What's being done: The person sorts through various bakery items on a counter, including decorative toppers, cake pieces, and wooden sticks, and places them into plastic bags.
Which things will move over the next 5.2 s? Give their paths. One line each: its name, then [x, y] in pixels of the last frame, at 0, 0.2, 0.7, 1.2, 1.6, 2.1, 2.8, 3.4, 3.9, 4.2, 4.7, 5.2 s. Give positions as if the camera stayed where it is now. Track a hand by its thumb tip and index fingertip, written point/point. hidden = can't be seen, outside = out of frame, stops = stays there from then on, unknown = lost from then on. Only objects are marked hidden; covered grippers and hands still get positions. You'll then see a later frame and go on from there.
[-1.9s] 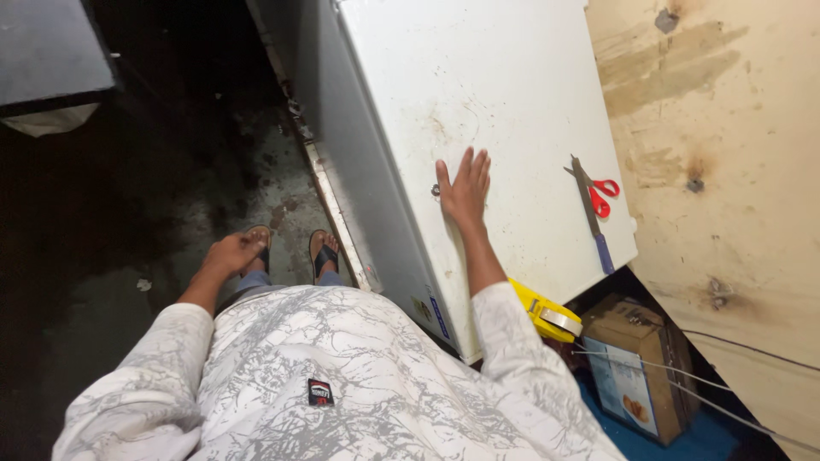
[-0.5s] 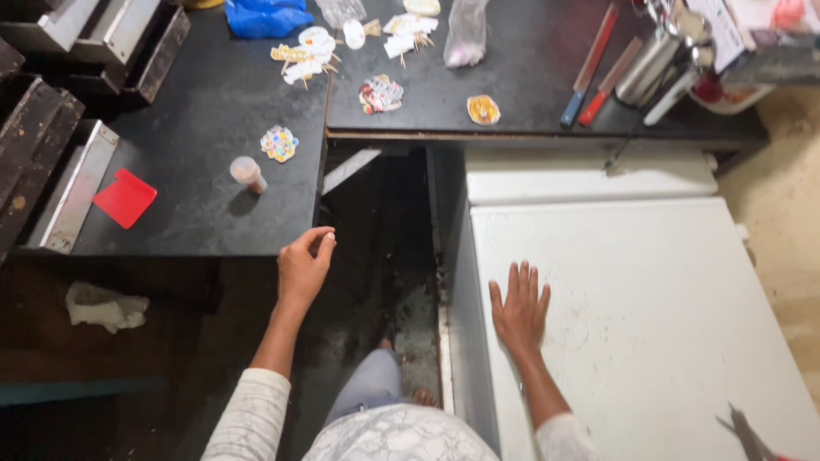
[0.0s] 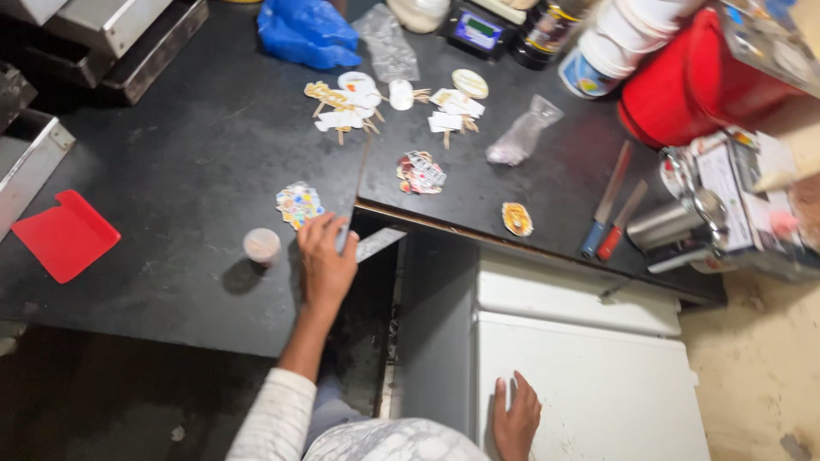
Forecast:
empty clear plastic bag: [387, 46] [387, 46] [387, 46] [382, 31] [367, 105] [373, 154] [365, 156] [366, 130] [360, 88] [331, 98] [361, 116] [313, 95]
left hand: [353, 234]/[345, 219] [350, 226]/[338, 210] [356, 214]/[341, 199] [346, 205]/[341, 205] [389, 145]/[358, 134] [364, 154]/[345, 148] [335, 146]/[320, 148] [328, 124]/[325, 129] [393, 90]/[355, 80] [380, 102]/[358, 94] [402, 116]/[369, 105] [325, 105]/[312, 103]
right hand: [500, 381]/[517, 371] [475, 312]/[489, 295] [414, 104]/[412, 93] [387, 35]/[395, 30] [411, 150]/[408, 113] [425, 137]/[422, 104] [430, 157]/[395, 106] [435, 108]/[404, 115] [409, 121]/[386, 108] [388, 147]/[364, 121] [401, 157]/[379, 125] [433, 105]/[421, 91]

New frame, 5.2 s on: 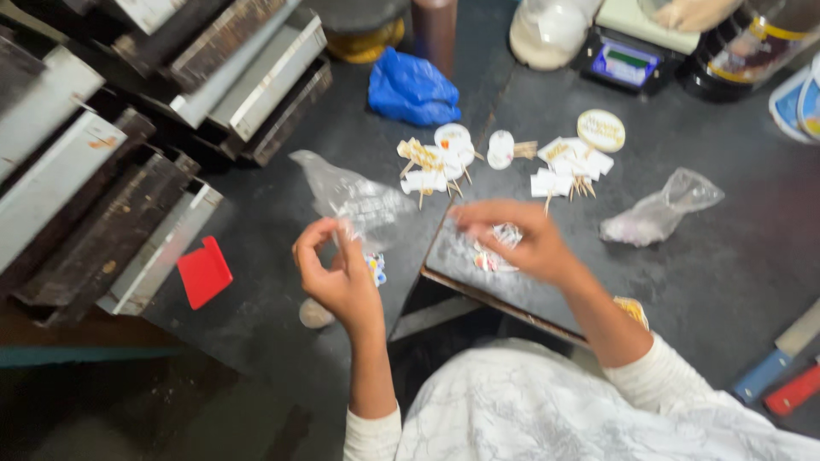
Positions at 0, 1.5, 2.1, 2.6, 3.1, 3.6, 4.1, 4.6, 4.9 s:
empty clear plastic bag: [356, 202] [389, 218] stops
blue plastic bag: [411, 88] [411, 88] [411, 88] [411, 88] [411, 88] [404, 91] [357, 142] [260, 227] [236, 285]
brown cake piece: hidden outside outside [433, 187] [340, 176] [338, 187] [338, 187] [338, 187] [334, 193]
left hand: [350, 229]/[339, 225] [439, 237]/[426, 244] [432, 246]/[418, 236] [421, 246]/[410, 243] [422, 243]/[411, 239] [423, 242]/[411, 238] [410, 202]/[379, 197] [288, 269]/[277, 266] [270, 283]/[229, 305]
right hand: [474, 235]/[463, 218] outside outside [438, 215]/[437, 155] [346, 195]/[333, 147] [433, 98]/[444, 73] [361, 127]/[363, 122] [332, 167]/[326, 156] [351, 217]/[322, 160]

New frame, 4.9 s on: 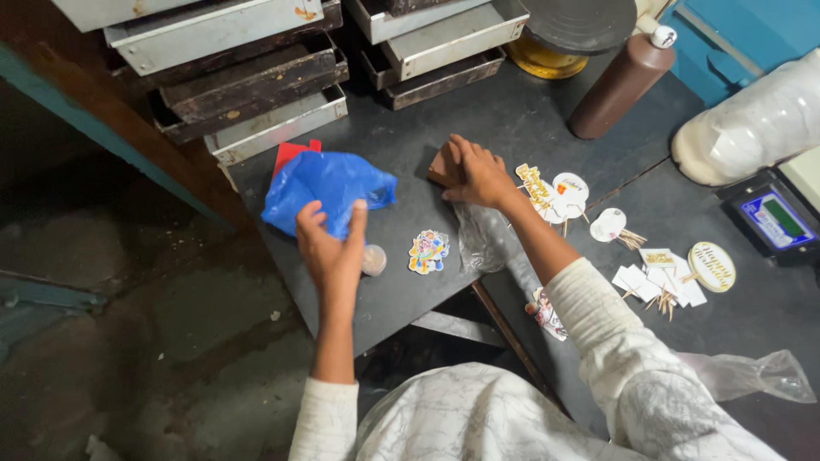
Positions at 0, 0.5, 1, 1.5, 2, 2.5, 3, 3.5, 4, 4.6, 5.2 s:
blue plastic bag: [327, 190] [312, 206] [351, 184] [394, 192] [445, 220] [432, 215] [376, 166] stops
brown cake piece: [447, 165] [495, 153] [417, 269] [420, 254] [472, 260] [492, 309] [499, 298] [484, 319] [475, 328] [511, 282] [529, 293]
left hand: [361, 206]/[316, 202] [310, 256]/[256, 248] [359, 199]/[355, 200] [395, 221]/[382, 219] [471, 264]/[460, 258] [390, 159]/[393, 165] [458, 288]/[467, 250] [489, 348]/[483, 289] [471, 341]/[469, 297] [357, 160]/[314, 138] [305, 112]/[291, 128]
right hand: [447, 195]/[456, 131] [491, 166]/[511, 121] [451, 272]/[402, 226] [428, 253]/[420, 222] [480, 239]/[465, 233] [529, 332]/[496, 275] [506, 331]/[518, 276] [494, 356]/[502, 295] [496, 346]/[494, 305] [516, 297]/[516, 260] [535, 307]/[549, 262]

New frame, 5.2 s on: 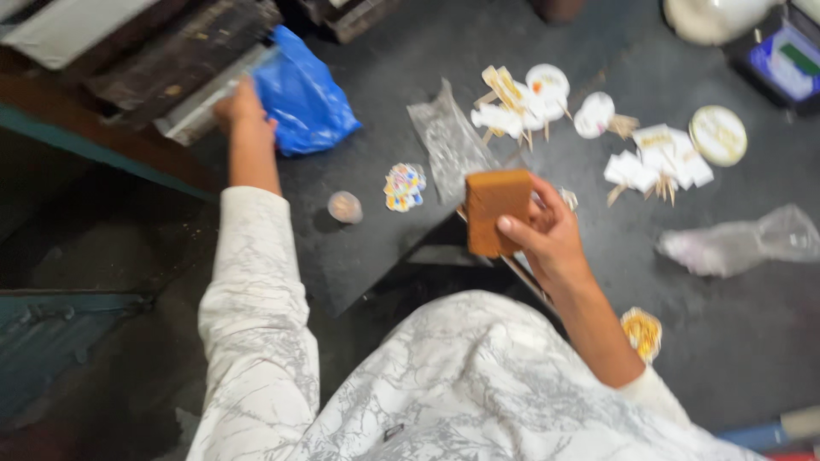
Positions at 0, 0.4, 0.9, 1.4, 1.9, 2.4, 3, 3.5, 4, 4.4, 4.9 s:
blue plastic bag: [305, 96] [324, 99] [420, 48] [391, 187] [350, 169] [377, 182] [395, 199] [421, 202] [443, 252] [474, 239] [530, 229]
brown cake piece: [497, 211] [492, 206] [499, 203] [396, 164] hidden hidden hidden hidden hidden hidden hidden
left hand: [245, 73]/[239, 94] [259, 76]/[270, 96] [358, 94]/[347, 66] [348, 153]/[344, 145] [420, 196]/[417, 173] [358, 118]/[348, 110] [367, 132]/[352, 96] [463, 165]/[441, 131] [452, 238]/[451, 230] [467, 247]/[450, 239] [500, 232]/[481, 226]
right hand: [503, 224]/[515, 175] [503, 225]/[512, 173] [514, 218]/[520, 164] [401, 197]/[423, 146] [415, 183]/[421, 163] [422, 200]/[421, 145] [505, 120]/[518, 89] [505, 154]/[482, 168] [453, 259]/[461, 244] [469, 236]/[475, 223] [502, 218]/[493, 222]

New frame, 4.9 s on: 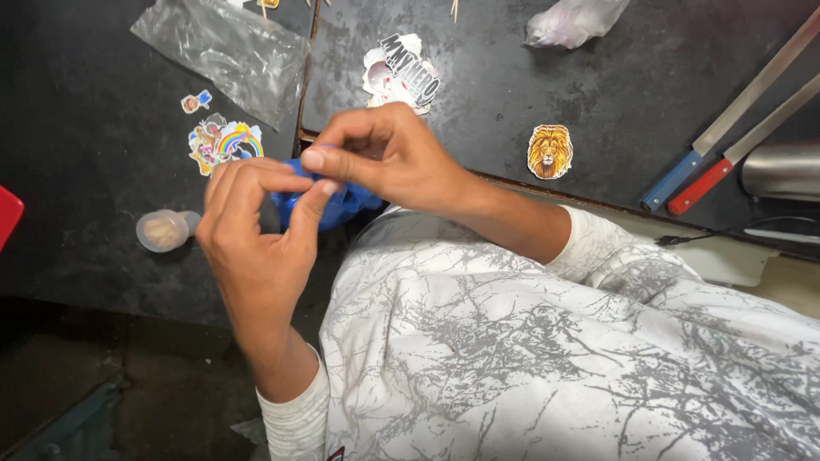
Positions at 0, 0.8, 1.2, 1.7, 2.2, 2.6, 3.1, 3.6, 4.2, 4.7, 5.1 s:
empty clear plastic bag: [231, 54] [231, 54] [231, 54] [231, 54] [215, 58] [134, 145] [61, 285] [278, 197] [283, 206] [304, 180] [320, 83]
blue plastic bag: [327, 199] [175, 135] outside outside stops
stack of My Hero character cutouts: [401, 73] [401, 73] [401, 73] [401, 73] [401, 73] [401, 73] [401, 73] [397, 81] [401, 83] [402, 85] outside
left hand: [326, 182]/[297, 194] outside outside [49, 244]/[42, 254] [289, 109]/[250, 87] [69, 182]/[59, 189] [99, 321]/[90, 334] [258, 242]/[247, 237] [257, 235]/[253, 231] [276, 206]/[270, 201] [309, 99]/[283, 83]
right hand: [319, 161]/[316, 167] outside outside [590, 13]/outside [418, 25]/[426, 13] [391, 83]/[395, 60] [391, 59]/[387, 10] [397, 119]/[394, 29] [393, 115]/[404, 60] [402, 94]/[403, 60] [469, 12]/outside

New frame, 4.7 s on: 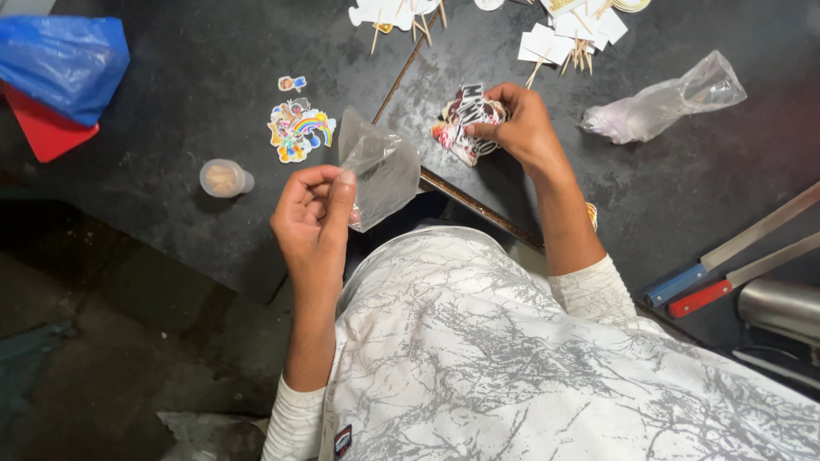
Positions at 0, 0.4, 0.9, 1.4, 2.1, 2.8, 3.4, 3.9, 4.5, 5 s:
empty clear plastic bag: [378, 166] [424, 91] [429, 44] [378, 106] [362, 101] [414, 69] [438, 63] [428, 55] [426, 98] [449, 74]
stack of My Hero character cutouts: [466, 124] [588, 54] [487, 117] [482, 131] [459, 144] [467, 94] [471, 95] [454, 85] [440, 90] [460, 89]
left hand: [349, 178]/[343, 174] [415, 99]/[398, 81] [453, 68]/[448, 60] [475, 87]/[470, 77] [461, 98]/[460, 89] [475, 134]/[479, 88] [467, 130]/[459, 125] [477, 150]/[468, 145] [497, 175]/[488, 167] [494, 169]/[484, 167]
right hand: [468, 130]/[478, 103] [576, 71]/[625, 70] [479, 123]/[495, 101] [461, 142]/[464, 118] [445, 157]/[441, 122] [476, 117]/[472, 114] [485, 97]/[477, 98] [475, 91]/[460, 84] [449, 100]/[456, 75] [483, 87]/[474, 66]

